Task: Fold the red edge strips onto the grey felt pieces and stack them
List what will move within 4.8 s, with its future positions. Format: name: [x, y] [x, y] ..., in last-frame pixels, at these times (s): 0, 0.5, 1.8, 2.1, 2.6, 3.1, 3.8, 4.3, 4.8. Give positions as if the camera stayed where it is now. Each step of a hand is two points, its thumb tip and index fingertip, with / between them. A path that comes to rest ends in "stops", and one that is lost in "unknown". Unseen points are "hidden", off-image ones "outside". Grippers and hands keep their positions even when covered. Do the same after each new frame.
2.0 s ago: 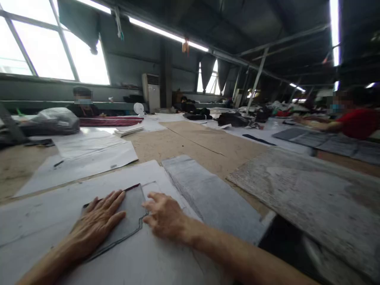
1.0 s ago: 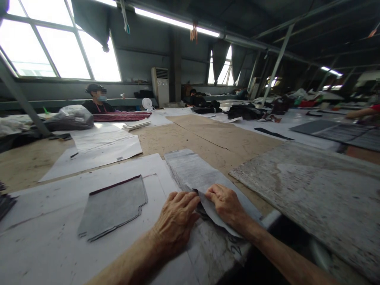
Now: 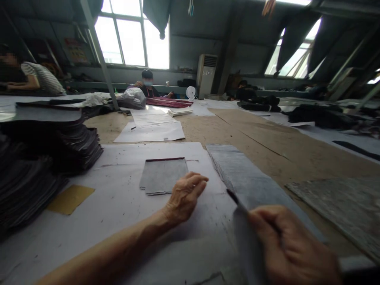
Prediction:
grey felt piece with red backing: [222, 240] [180, 244] [162, 238] [161, 235] [160, 233] [159, 229] [170, 235] [176, 232] [172, 231]
left hand: [204, 182]/[209, 181] [152, 219]/[158, 206] [136, 227]/[151, 214] [137, 233]/[149, 217] [138, 232]/[144, 227] [137, 230]/[142, 230] [147, 213]/[156, 203] [161, 208]/[175, 203] [163, 211]/[175, 208]

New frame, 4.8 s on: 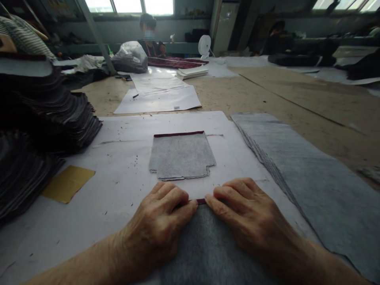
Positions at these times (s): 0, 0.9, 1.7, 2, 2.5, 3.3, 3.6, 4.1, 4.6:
grey felt piece with red backing: [205, 249] [203, 256] [208, 261] [216, 255] [231, 247] [237, 241] [239, 244] [230, 247] [230, 243]
left hand: [185, 208]/[202, 205] [173, 217]/[194, 207] [180, 219]/[206, 205] [179, 210]/[203, 195] [227, 197]/[239, 197] [227, 205]/[250, 198] [231, 209]/[251, 197] [209, 204]/[234, 199] [212, 206]/[231, 201]
right hand: [221, 207]/[207, 203] [215, 214]/[208, 212] [229, 213]/[214, 206] [273, 229]/[244, 218] [273, 227]/[246, 214] [275, 210]/[255, 200] [280, 211]/[255, 194] [277, 215]/[247, 197] [271, 201]/[246, 191]

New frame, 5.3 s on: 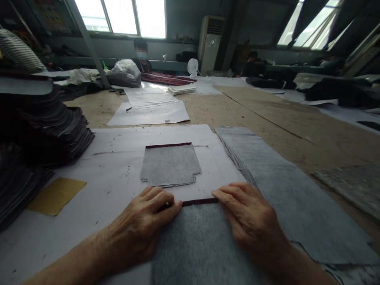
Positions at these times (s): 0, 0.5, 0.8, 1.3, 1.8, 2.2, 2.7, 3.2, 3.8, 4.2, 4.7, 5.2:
grey felt piece with red backing: [196, 247] [187, 254] [167, 247] [169, 218] [167, 170] [172, 166] [168, 168] [163, 159] stops
grey felt piece with red backing: [309, 214] [309, 214] [309, 214] [309, 214] [309, 214] [309, 214] [309, 214] [309, 214] [309, 214] [342, 233] [372, 209] hidden
left hand: [164, 217]/[187, 206] [162, 221]/[184, 203] [167, 207]/[173, 211] [159, 197]/[158, 207] [151, 145]/[154, 149] [153, 145]/[158, 147] [163, 151]/[165, 140] [163, 161]/[173, 148] [227, 199]/[237, 186] [274, 206]/[285, 199] [279, 210]/[282, 202] [274, 197]/[276, 192]
right hand: [224, 202]/[210, 195] [196, 203]/[201, 208] [190, 200]/[194, 209] [198, 187]/[212, 202] [185, 141]/[187, 147] [188, 141]/[188, 142] [186, 141]/[190, 142] [253, 168]/[245, 166] [279, 193]/[279, 200] [287, 192]/[289, 200] [312, 174]/[303, 179] unknown

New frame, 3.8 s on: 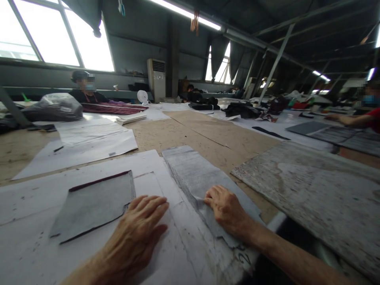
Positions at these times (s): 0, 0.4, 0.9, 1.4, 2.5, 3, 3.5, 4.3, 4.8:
grey felt piece with red backing: [230, 214] [229, 216] [241, 191] hidden outside outside outside outside outside
left hand: [162, 223]/[170, 206] [197, 214]/[204, 204] [202, 215]/[205, 206] [193, 206]/[198, 201] [89, 266]/[107, 245] [91, 268]/[110, 257] outside/[90, 276] outside/[88, 258] outside/[104, 260]
right hand: [207, 197]/[208, 204] [210, 195]/[212, 202] [220, 175]/[218, 181] unknown

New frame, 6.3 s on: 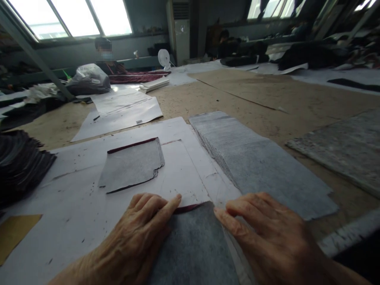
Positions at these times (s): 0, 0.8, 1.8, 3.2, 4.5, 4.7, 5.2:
grey felt piece with red backing: [187, 253] [196, 252] [191, 256] [160, 234] [127, 192] [132, 181] [138, 164]
left hand: [161, 223]/[184, 200] [191, 224]/[216, 207] [172, 231]/[197, 206] [155, 210]/[156, 222] [99, 164]/[104, 170] [101, 155]/[102, 161] [114, 146]/[115, 148]
right hand: [241, 222]/[218, 212] [249, 234]/[216, 218] [237, 226]/[212, 208] [181, 202]/[186, 215] [151, 147]/[161, 152] [149, 141]/[157, 146] [152, 135]/[158, 137]

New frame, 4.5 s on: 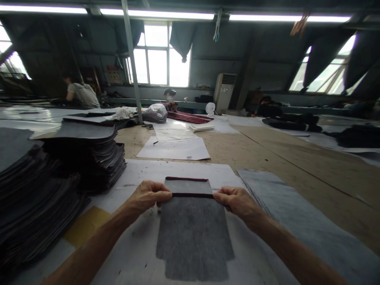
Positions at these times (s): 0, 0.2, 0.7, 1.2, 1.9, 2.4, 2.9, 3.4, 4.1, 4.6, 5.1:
grey felt piece with red backing: [195, 235] [192, 222] [188, 201] [186, 204] [187, 200] stops
grey felt piece with red backing: [321, 237] [321, 237] [321, 237] [321, 237] [321, 237] outside hidden hidden outside outside outside
left hand: [174, 194]/[171, 199] [171, 184]/[168, 189] [172, 175]/[170, 177] [191, 199]/[196, 185] [200, 200]/[208, 183] outside outside [307, 269]/[304, 263] [203, 278]/[214, 245] [203, 260]/[213, 254] [201, 244]/[217, 248]
right hand: [213, 194]/[221, 202] [207, 184]/[213, 192] [204, 177]/[208, 180] [206, 181]/[209, 181] outside outside unknown

